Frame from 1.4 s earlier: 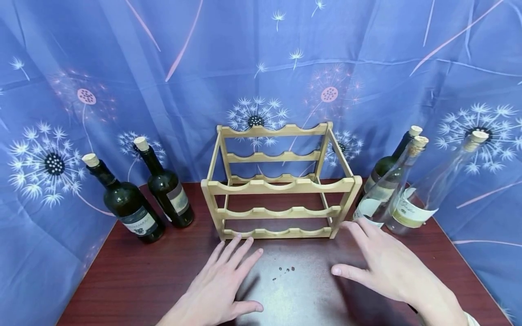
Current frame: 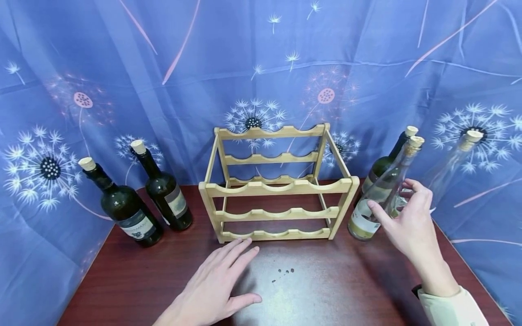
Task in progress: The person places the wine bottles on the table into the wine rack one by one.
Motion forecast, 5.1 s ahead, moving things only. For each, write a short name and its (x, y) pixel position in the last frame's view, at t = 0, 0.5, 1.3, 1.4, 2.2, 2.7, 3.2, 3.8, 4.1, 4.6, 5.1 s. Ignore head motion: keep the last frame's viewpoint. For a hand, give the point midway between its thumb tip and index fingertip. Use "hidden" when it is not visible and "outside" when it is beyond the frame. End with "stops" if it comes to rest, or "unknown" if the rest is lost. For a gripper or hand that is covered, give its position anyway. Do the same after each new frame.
clear glass wine bottle with cork and white-gold label: (379, 197) (380, 197) (380, 201) (380, 200) (373, 212) (344, 217) (319, 218) (295, 222) (289, 223) (286, 226) (285, 226)
left hand: (262, 273) (260, 271) (259, 269) (259, 269) (255, 256) (255, 250) (259, 245) (265, 240) stops
right hand: (392, 192) (384, 196) (382, 199) (382, 200) (373, 213) (346, 216) (324, 216) (304, 217) (297, 218) (294, 221) (293, 222)

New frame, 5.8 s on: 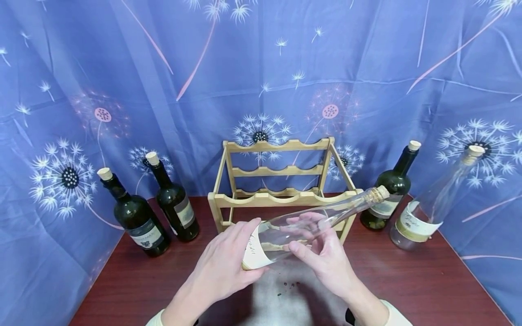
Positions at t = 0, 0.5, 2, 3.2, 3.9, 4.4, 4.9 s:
clear glass wine bottle with cork and white-gold label: (290, 235) (283, 235) (267, 236) (270, 254) (270, 253) (269, 249) (261, 237)
left hand: (267, 245) (259, 244) (240, 240) (246, 251) (246, 250) (240, 244) (223, 227)
right hand: (298, 231) (305, 228) (339, 221) (320, 262) (318, 259) (318, 258) (315, 254)

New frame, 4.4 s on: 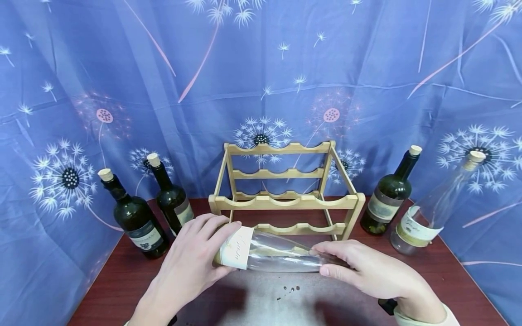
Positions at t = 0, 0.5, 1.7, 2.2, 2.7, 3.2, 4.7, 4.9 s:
clear glass wine bottle with cork and white-gold label: (269, 252) (262, 240) (258, 212) (256, 196) (254, 185) (256, 174) (245, 167) (245, 168)
left hand: (240, 247) (223, 230) (210, 227) (213, 238) (216, 246) (217, 251) stops
right hand: (319, 261) (316, 257) (313, 244) (302, 237) (289, 231) (279, 217) (245, 199) (243, 198)

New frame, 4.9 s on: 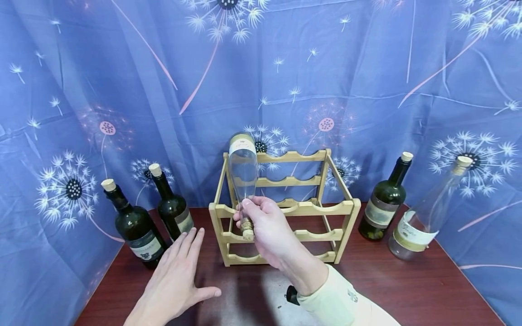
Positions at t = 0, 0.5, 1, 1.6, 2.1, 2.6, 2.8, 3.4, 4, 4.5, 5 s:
right hand: (243, 203) (242, 201) (245, 206) (244, 209) (243, 208) (242, 210) (242, 210) (243, 209) (242, 209) (244, 215) (257, 225)

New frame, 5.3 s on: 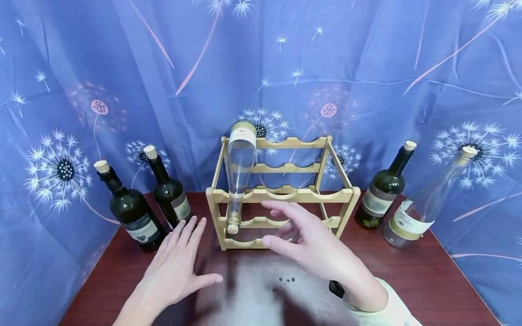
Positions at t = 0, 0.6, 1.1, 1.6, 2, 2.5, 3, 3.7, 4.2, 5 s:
right hand: (266, 221) (290, 235) (318, 237) (345, 231) (369, 218) (403, 204) (428, 201) (439, 195) (428, 198) (423, 208)

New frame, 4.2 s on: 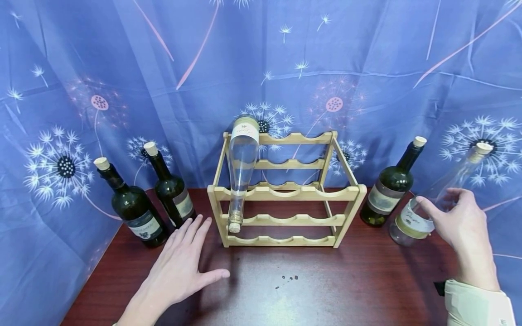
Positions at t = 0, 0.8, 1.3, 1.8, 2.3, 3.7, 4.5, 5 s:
clear glass wine bottle with cork and white-gold label: (435, 199) (430, 211) (423, 216) (417, 220) (403, 223) (361, 230) (339, 241) (325, 246)
left hand: (221, 244) (225, 250) (229, 251) (232, 253) (237, 254) (247, 254) (257, 259) (263, 265)
right hand: (438, 196) (432, 207) (424, 210) (418, 214) (406, 220) (369, 222) (349, 232) (334, 239)

